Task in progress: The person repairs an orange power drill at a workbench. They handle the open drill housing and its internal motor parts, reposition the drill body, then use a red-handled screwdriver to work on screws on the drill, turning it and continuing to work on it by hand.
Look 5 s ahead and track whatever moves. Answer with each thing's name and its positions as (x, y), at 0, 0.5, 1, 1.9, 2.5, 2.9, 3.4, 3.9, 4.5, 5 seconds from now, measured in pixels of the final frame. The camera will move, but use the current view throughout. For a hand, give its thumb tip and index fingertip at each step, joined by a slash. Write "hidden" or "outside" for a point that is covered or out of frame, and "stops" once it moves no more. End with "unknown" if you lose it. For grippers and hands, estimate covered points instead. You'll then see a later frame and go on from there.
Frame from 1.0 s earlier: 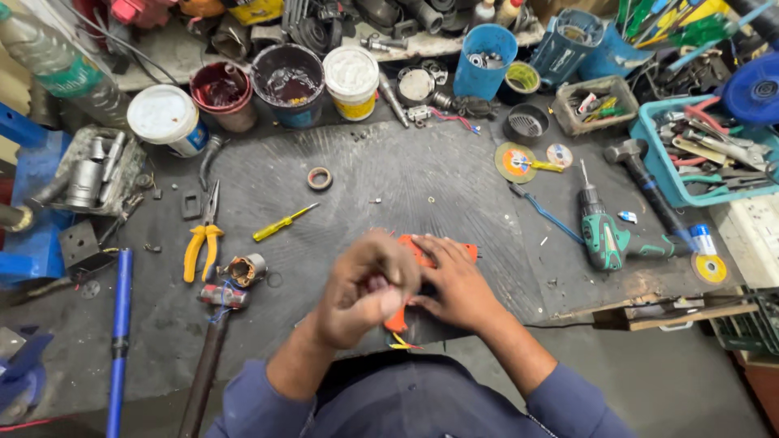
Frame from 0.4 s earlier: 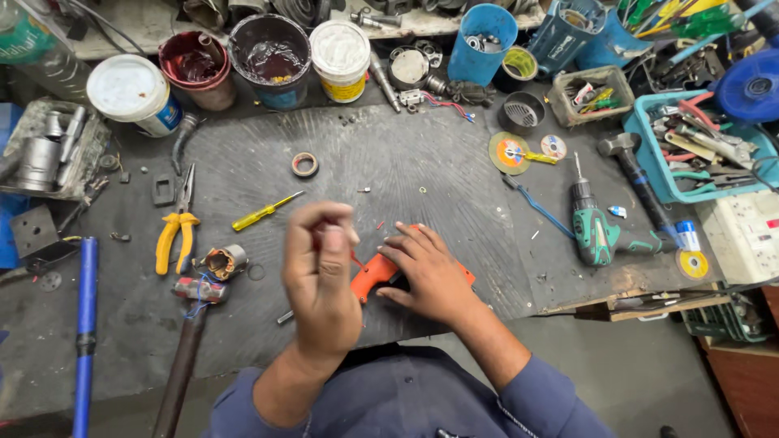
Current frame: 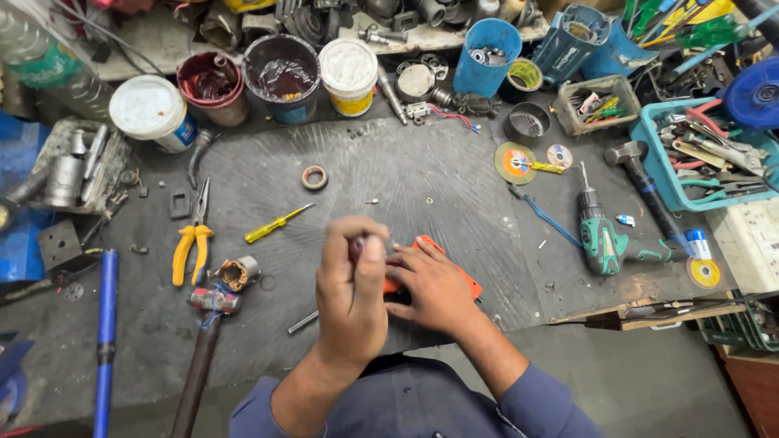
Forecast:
red-handled screwdriver: (358, 248) hidden hidden (363, 245) (301, 309) (310, 319) (345, 324) (374, 323) (393, 322) (393, 334)
left hand: (367, 237)/(373, 236) (400, 288)/(394, 304) (361, 232)/(354, 270) (373, 271)/(365, 218) (335, 311)/(303, 287) (336, 328)/(289, 316) (354, 339)/(351, 309) (391, 329)/(378, 299) (408, 333)/(414, 323) (393, 349)/(402, 346)
right hand: (383, 310)/(383, 266) (382, 312)/(385, 266) (383, 315)/(385, 267) (375, 314)/(383, 265) (373, 314)/(382, 266) (371, 312)/(382, 265) (374, 310)/(383, 266) (389, 297)/(386, 266) (397, 291)/(387, 264) (401, 302)/(395, 269)

